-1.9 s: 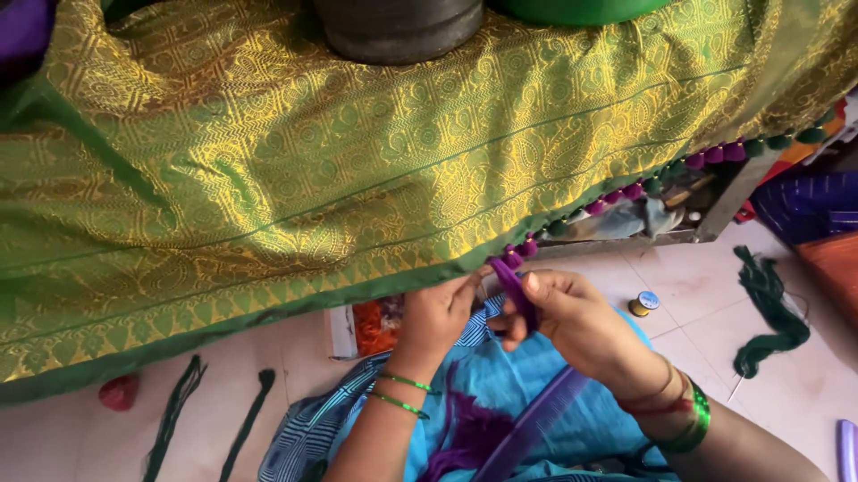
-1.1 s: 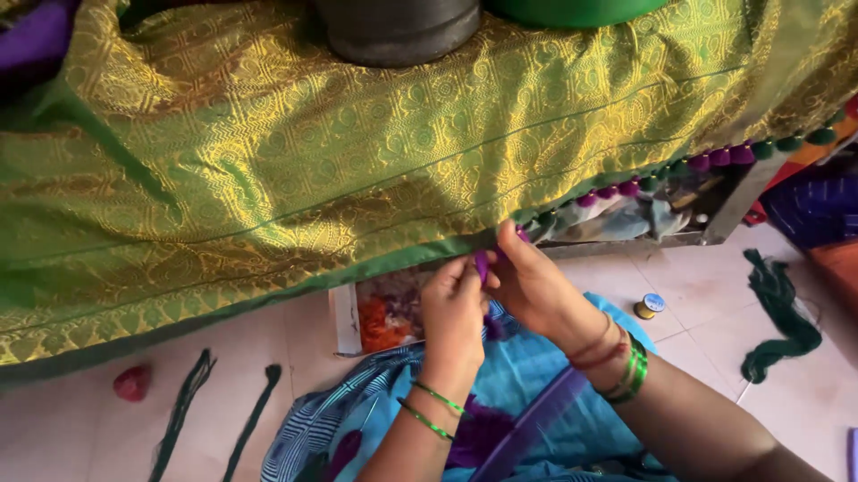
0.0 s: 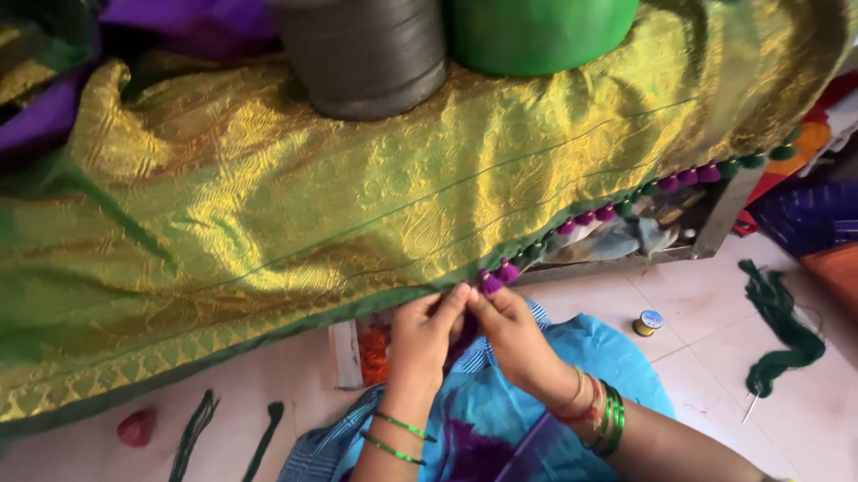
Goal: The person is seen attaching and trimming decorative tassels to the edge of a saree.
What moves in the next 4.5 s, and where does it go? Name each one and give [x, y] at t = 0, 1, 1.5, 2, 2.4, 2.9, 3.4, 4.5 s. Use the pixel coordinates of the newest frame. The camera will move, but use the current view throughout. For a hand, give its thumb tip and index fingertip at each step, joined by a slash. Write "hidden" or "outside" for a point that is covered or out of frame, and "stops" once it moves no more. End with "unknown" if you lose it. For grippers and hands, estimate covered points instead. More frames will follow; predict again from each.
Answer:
short purple thread bundle: [465, 328] [463, 316] [467, 319] [470, 317] [461, 312] [469, 316] [467, 300] [466, 341]
thin gold thread: hidden [585, 120] [586, 128] [592, 139] [576, 165] [517, 201] [475, 315] hidden
left hand: [460, 291]/[467, 302] [462, 287]/[468, 280] [461, 286]/[466, 280] [463, 286]/[468, 278] [461, 284]/[466, 277] [464, 279]/[475, 285] [450, 272]/[466, 276] [461, 272]/[474, 276]
right hand: [469, 293]/[461, 306] [608, 165]/[600, 158] [609, 160]/[597, 153] [616, 162]/[593, 154] [602, 189]/[579, 181] [515, 300]/[502, 279] [530, 337]/[512, 338] [478, 338]/[454, 303]

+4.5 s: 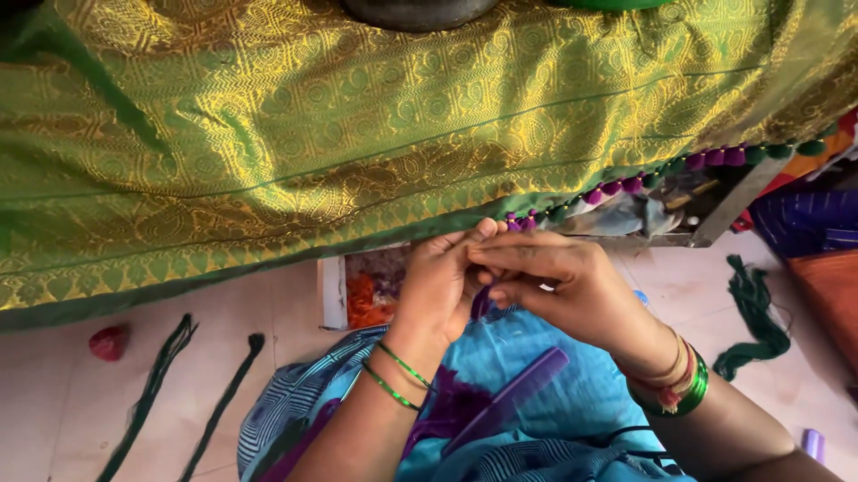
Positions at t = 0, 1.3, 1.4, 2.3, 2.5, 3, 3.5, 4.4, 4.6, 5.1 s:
short purple thread bundle: [480, 297] [491, 267] [485, 281] hidden hidden [479, 290] hidden hidden hidden [478, 251]
thin gold thread: hidden [520, 249] [516, 237] [466, 228] [465, 229] [497, 257] [494, 251] [487, 240] [491, 244] [468, 239]
left hand: [486, 225]/[498, 232] [494, 246]/[497, 258] [498, 251]/[501, 258] [474, 242]/[474, 222] [488, 240]/[487, 244] [484, 247]/[485, 242] [479, 240]/[471, 231] [477, 243]/[474, 230] [483, 242]/[481, 238] [478, 251]/[470, 248]
right hand: [500, 295]/[481, 255] [558, 268]/[540, 249] [537, 239]/[525, 229] [473, 215]/[460, 204] [470, 232]/[460, 210] [545, 261]/[516, 258] [475, 218]/[468, 208] [481, 216]/[477, 209] [490, 217]/[482, 194] [492, 232]/[485, 233]

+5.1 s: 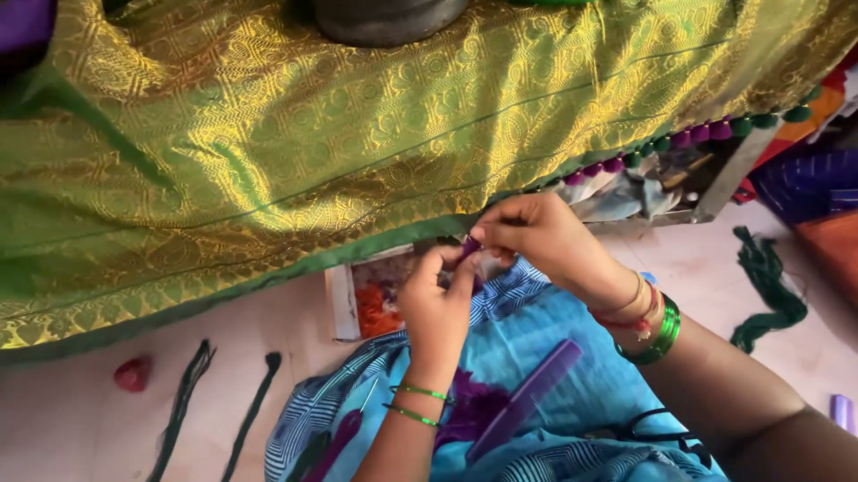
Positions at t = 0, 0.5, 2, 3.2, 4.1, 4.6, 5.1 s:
short purple thread bundle: [469, 254] [481, 271] [471, 280] stops
thin gold thread: [459, 244] [466, 241] [478, 243] [482, 244] [467, 244] [473, 244] [479, 245]
left hand: [470, 254]/[462, 252] [457, 243]/[447, 246] [476, 255]/[478, 246] [475, 260]/[472, 260] [483, 270]/[474, 260] [459, 254]/[457, 247] [468, 243]/[456, 247]
right hand: [482, 234]/[475, 235] [479, 235]/[475, 242] [508, 255]/[498, 245] [498, 214]/[495, 214] [483, 259]/[479, 256] [499, 245]/[490, 234] [509, 253]/[491, 243]

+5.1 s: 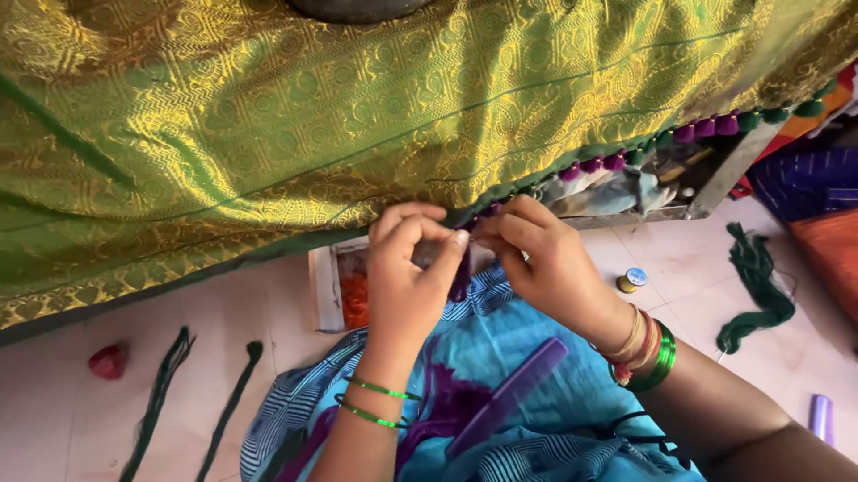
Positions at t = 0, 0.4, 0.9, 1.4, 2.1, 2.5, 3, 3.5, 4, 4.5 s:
thin gold thread: [469, 234] [470, 230] [469, 233] [467, 236] [459, 251] [451, 238] [447, 209] [444, 224] hidden hidden
black-handled scissors: [633, 434] [633, 434] [633, 434] [633, 434] [633, 434] [641, 438] [648, 442] [627, 340] [607, 314] [636, 294]
left hand: [457, 233]/[445, 236] [467, 239]/[460, 234] [445, 237]/[436, 237] [455, 240]/[448, 236] [447, 257]/[443, 253] [451, 258]/[447, 259] [440, 220]/[436, 225] [432, 239]/[429, 246] [428, 238]/[431, 233] [435, 221]/[439, 233]
right hand: [501, 244]/[481, 233] [482, 222]/[477, 212] [464, 240]/[447, 222] [480, 239]/[473, 231] [480, 263]/[477, 261] [580, 414]/[563, 399] [689, 454]/[660, 423] [648, 387]/[640, 367] [618, 339]/[618, 322] [669, 325]/[667, 298]

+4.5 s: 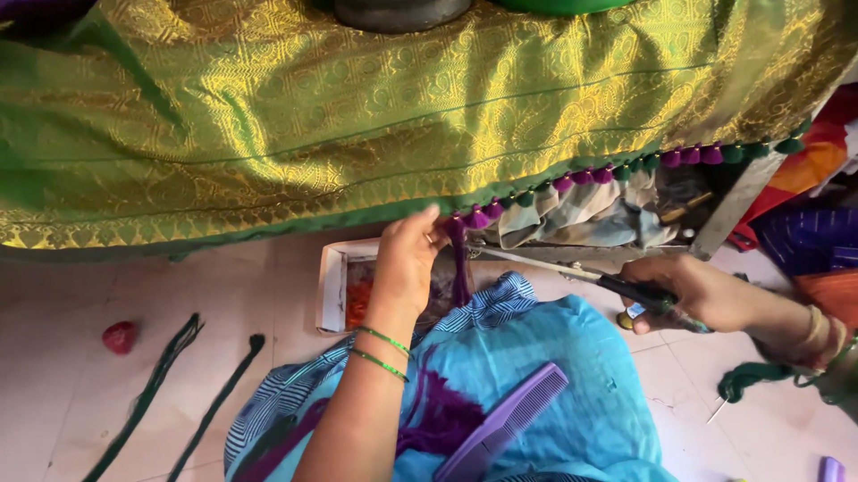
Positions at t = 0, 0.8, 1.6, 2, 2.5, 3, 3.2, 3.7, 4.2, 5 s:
short purple thread bundle: [460, 264] [456, 270] [430, 268] [509, 279] [485, 272] [519, 270] [509, 277] [553, 270] [447, 301] [322, 434]
black-handled scissors: [593, 277] [537, 222] [583, 352] [570, 354] stops
left hand: [433, 216]/[435, 226] [447, 233]/[459, 234] [434, 233]/[444, 234] [499, 243]/[513, 249] [394, 324]/[372, 325] [433, 401]/[397, 394] [434, 385]/[420, 389] unknown
right hand: [634, 329]/[635, 306] [583, 271]/[581, 226] [632, 408]/[624, 373] [516, 333]/[499, 294] [510, 266]/[513, 246] [533, 262]/[531, 259] [530, 266]/[530, 268] [563, 265]/[554, 257] [484, 304]/[469, 292] [380, 365]/[375, 346]

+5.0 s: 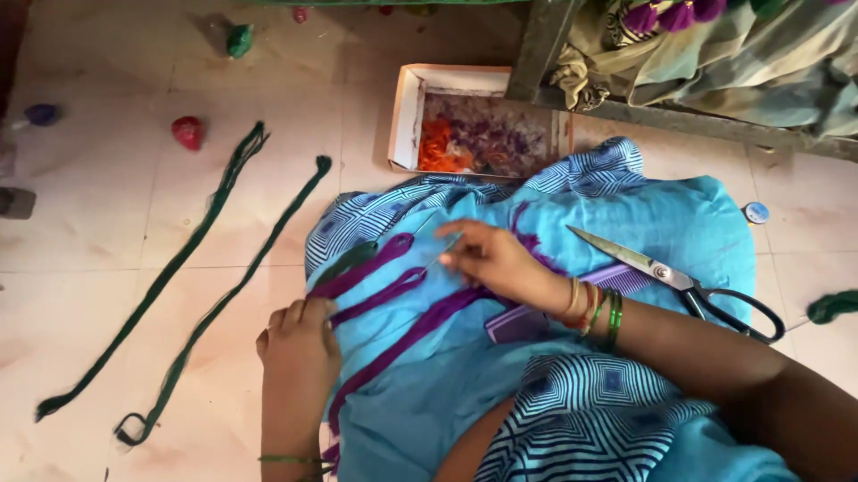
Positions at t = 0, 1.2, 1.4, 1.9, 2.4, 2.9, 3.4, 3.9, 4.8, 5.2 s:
long purple thread skein: [422, 325] [533, 287] [546, 284] [593, 212] [577, 223] [597, 149] [609, 143] [614, 134] [507, 158] [550, 155]
left hand: [327, 324]/[331, 307] [517, 248]/[504, 267] [513, 290]/[509, 329] [519, 249]/[529, 258] [593, 213]/[565, 234] [580, 122]/[553, 119] [578, 128]/[567, 114] [539, 71]/[530, 60] [518, 84]/[497, 107] [509, 114]/[496, 123]
right hand: [446, 258]/[444, 237] [554, 297]/[554, 289] [600, 270]/[589, 267] [744, 182]/[731, 181] [586, 243]/[573, 215] [655, 148]/[638, 115] [682, 131]/[675, 129] [745, 150]/[735, 153] [533, 170]/[526, 160] [625, 145]/[620, 146]

